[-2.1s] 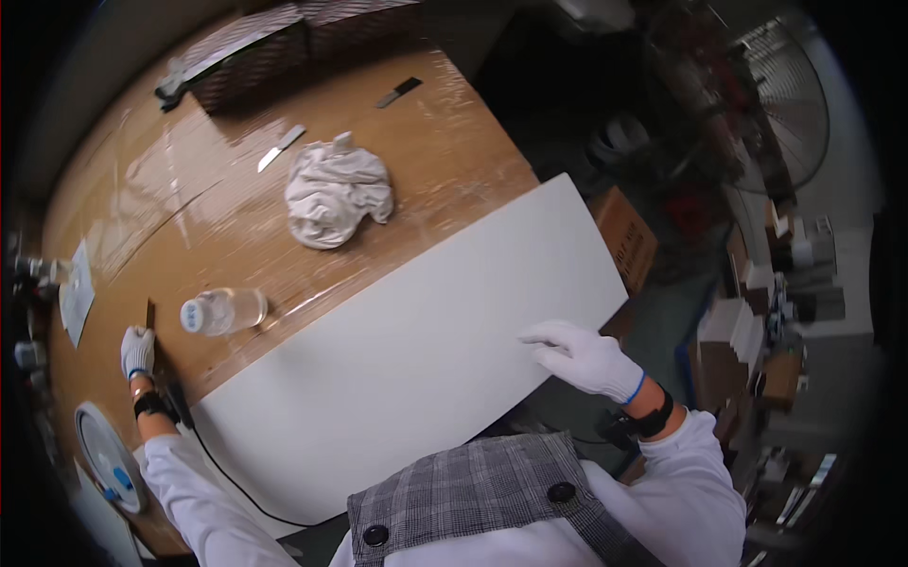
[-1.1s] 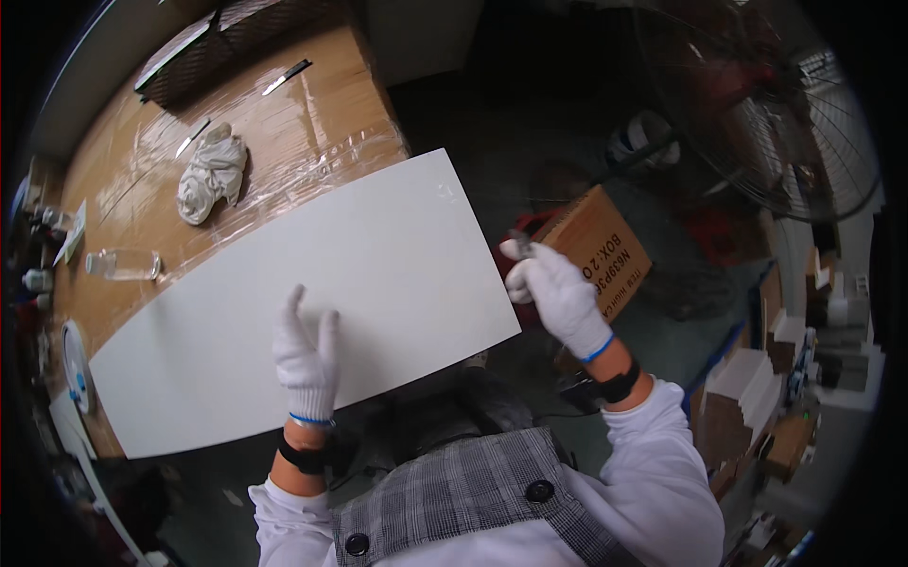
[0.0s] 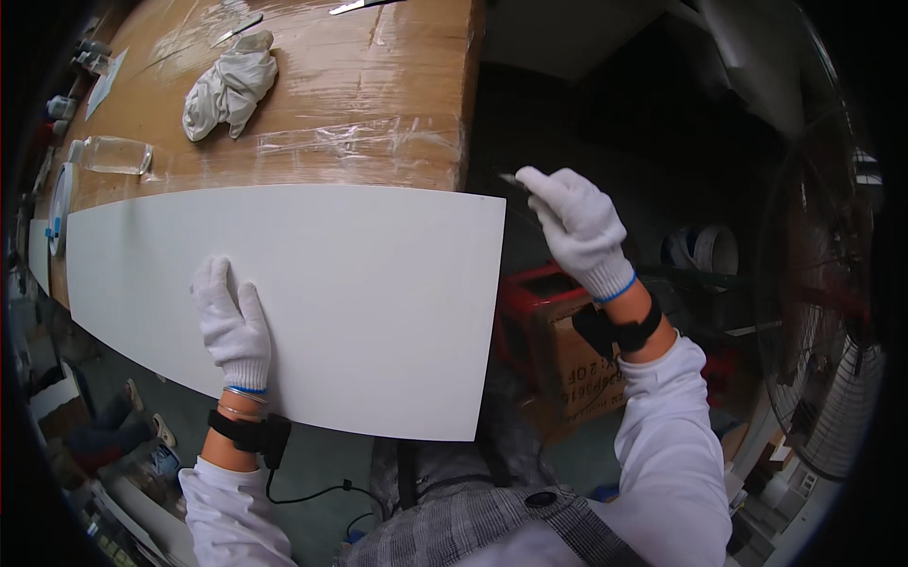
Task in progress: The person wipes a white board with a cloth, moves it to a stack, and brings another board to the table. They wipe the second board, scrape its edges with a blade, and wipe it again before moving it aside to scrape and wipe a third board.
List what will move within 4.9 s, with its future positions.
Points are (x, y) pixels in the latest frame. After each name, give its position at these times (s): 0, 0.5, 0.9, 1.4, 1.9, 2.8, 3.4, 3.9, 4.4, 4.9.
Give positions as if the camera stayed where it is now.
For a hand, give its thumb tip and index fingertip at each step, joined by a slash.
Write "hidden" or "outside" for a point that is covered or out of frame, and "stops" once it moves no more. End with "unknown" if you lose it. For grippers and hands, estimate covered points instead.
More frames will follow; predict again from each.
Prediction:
metal scraper blade: (512, 180) (494, 217) (502, 189) (486, 214) (502, 222) (513, 195) (489, 209) (492, 206) (490, 204) (467, 314)
right hand: (539, 207)/(520, 184) (536, 222)/(509, 198) (523, 221)/(504, 189) (514, 238)/(507, 210) (523, 244)/(520, 213) (535, 226)/(522, 196) (519, 233)/(495, 201) (522, 230)/(498, 198) (518, 233)/(497, 199) (517, 307)/(479, 287)

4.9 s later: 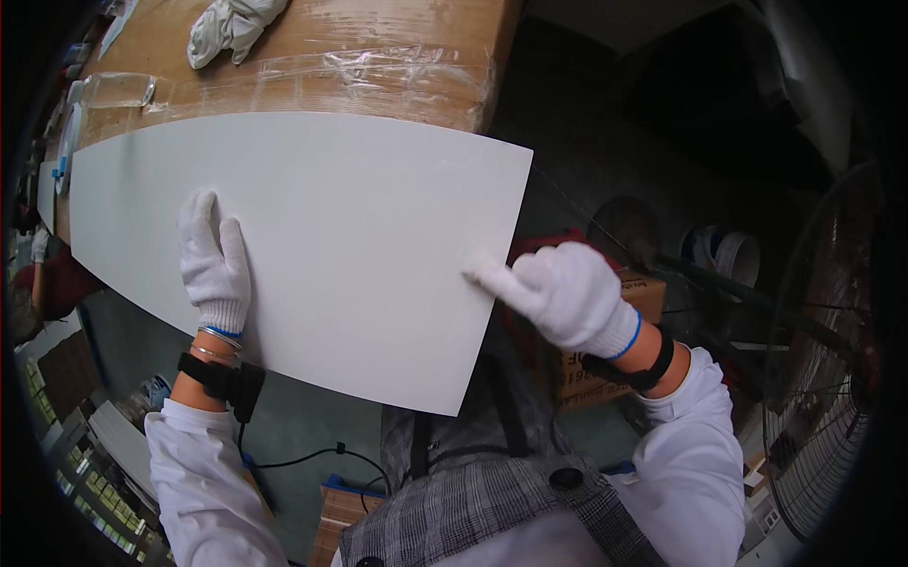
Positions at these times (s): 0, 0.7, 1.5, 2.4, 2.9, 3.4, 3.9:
metal scraper blade: (471, 276) (466, 304) (466, 293) (452, 320) (481, 223) (475, 276) (455, 363)
left hand: (224, 221)/(209, 193) (226, 217)/(207, 192) (225, 216)/(208, 191) (225, 214)/(207, 190) (225, 214)/(207, 191) (230, 211)/(211, 188) (236, 190)/(214, 170)
right hand: (529, 278)/(489, 248) (518, 305)/(485, 275) (518, 296)/(486, 263) (501, 316)/(471, 288) (510, 271)/(483, 236) (516, 298)/(489, 268) (503, 361)/(471, 342)

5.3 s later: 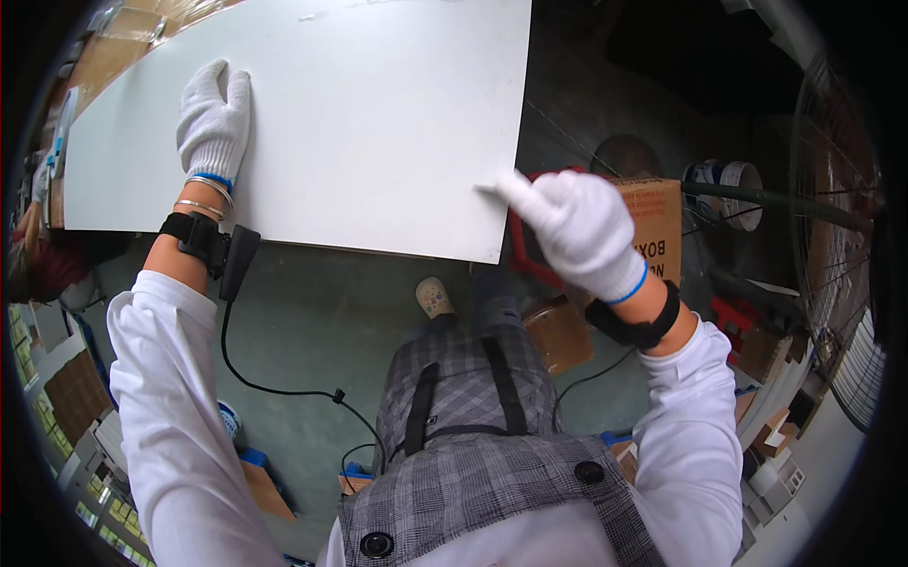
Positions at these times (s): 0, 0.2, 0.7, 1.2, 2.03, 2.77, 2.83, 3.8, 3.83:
metal scraper blade: (487, 190) (469, 256) (474, 240) (480, 243) (452, 235) (553, 163) (582, 145) hidden hidden
right hand: (525, 233)/(488, 200) (524, 255)/(480, 226) (523, 253)/(484, 220) (515, 262)/(471, 231) (512, 244)/(475, 232) (592, 193)/(570, 162) (607, 174)/(594, 145) (354, 127)/(338, 98) (320, 139)/(310, 113)

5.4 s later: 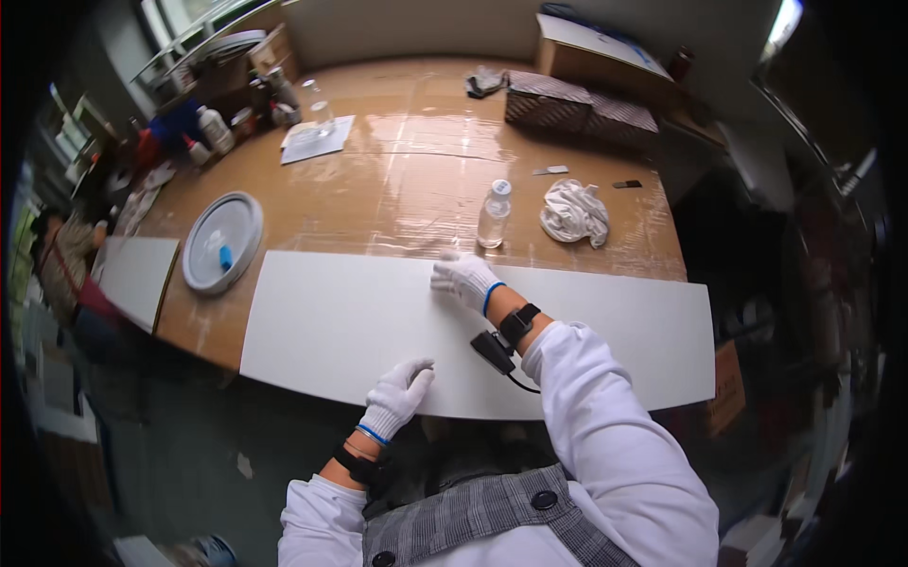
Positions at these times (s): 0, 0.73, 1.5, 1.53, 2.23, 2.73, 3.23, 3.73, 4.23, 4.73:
crumpled white cloth: hidden (554, 215) (679, 289) (681, 289) (700, 459) (650, 368) (683, 377) (690, 384) (695, 384) (683, 371)
left hand: (424, 374)/(423, 364) (444, 349)/(451, 316) (538, 330)/(549, 300) (539, 329)/(550, 299) (537, 318)/(544, 289) unknown
right hand: (429, 270)/(426, 267) (558, 203)/(568, 198) (666, 287)/(684, 278) (677, 281)/(695, 276) (718, 459)/(704, 466) (645, 365)/(659, 355) (685, 356)/(700, 359) (692, 367)/(701, 370) (703, 366)/(702, 370) (682, 359)/(693, 354)

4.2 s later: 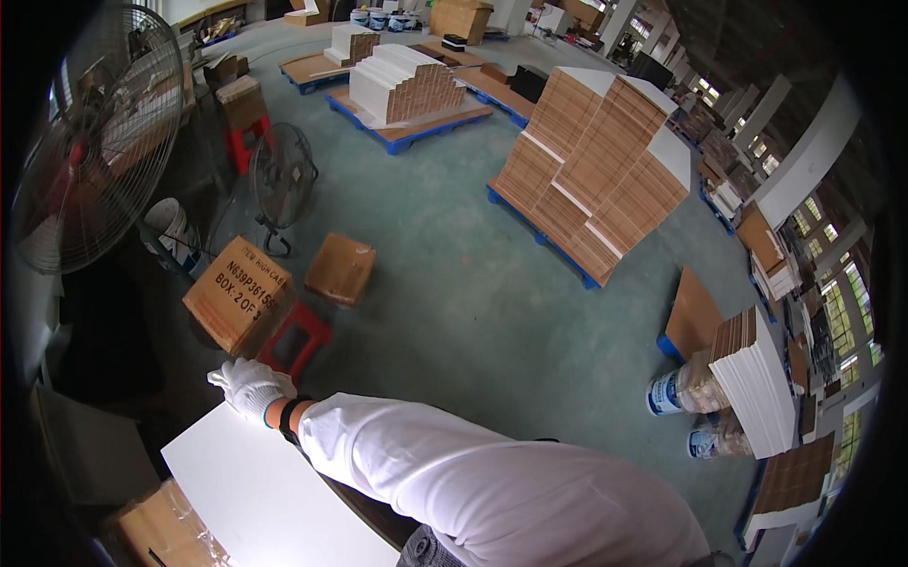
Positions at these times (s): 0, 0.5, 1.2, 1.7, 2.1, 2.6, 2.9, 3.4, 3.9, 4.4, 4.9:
crumpled white cloth: (253, 380) (246, 381) (359, 361) (254, 478) (291, 512) (269, 484) (258, 463) (240, 465) (195, 470) (193, 473) (261, 359)
right hand: (230, 387)/(233, 377) (236, 395)/(223, 376) (330, 334)/(336, 346) (205, 420)/(196, 440) (307, 546)/(278, 525) (262, 510)/(242, 481) (243, 481)/(241, 469) (230, 473)/(212, 447) (186, 483)/(169, 458) (186, 480)/(174, 460) (241, 359)/(232, 349)

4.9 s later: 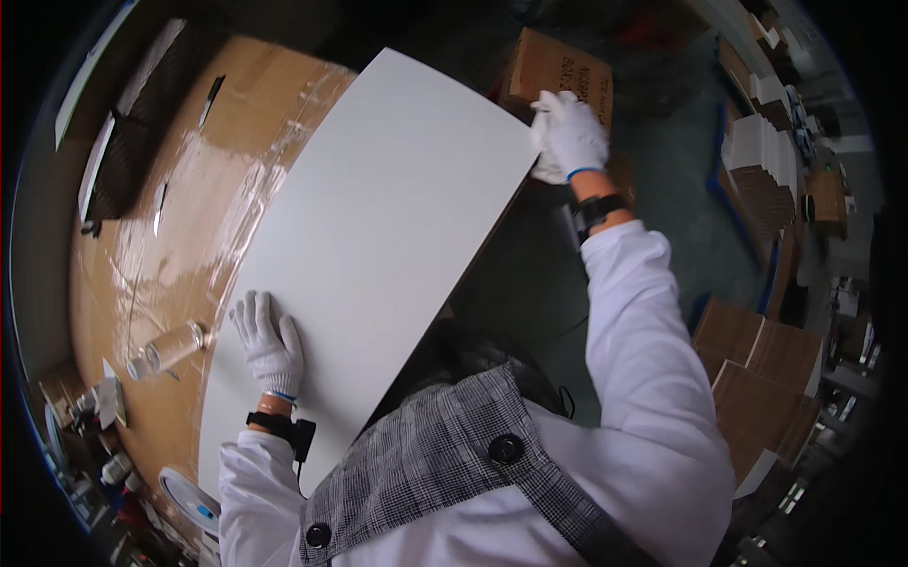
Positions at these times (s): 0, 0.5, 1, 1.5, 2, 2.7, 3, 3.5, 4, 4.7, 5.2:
metal scraper blade: (172, 374) (172, 374) (172, 374) (172, 374) (172, 374) (168, 347) (167, 339) (348, 278) (360, 414) (432, 221) (472, 183)
crumpled white cloth: (550, 139) (426, 239) (491, 173) (483, 205) (253, 471) (270, 467) (270, 462) (256, 461) stops
left hand: (281, 324)/(261, 296) (284, 315)/(263, 290) (285, 307)/(265, 286) (303, 384)/(290, 364) (265, 466)/(230, 460) (283, 464)/(254, 467) (281, 460)/(253, 462) (264, 461)/(242, 460) stops
right hand: (543, 118)/(544, 103) (432, 261)/(433, 229) (487, 192)/(506, 167) (473, 208)/(471, 196) (260, 458)/(254, 429) (174, 341)/(180, 335) (172, 332)/(178, 326) (365, 291)/(356, 262) (382, 407)/(365, 399) (451, 233)/(461, 229) (492, 194)/(488, 185)

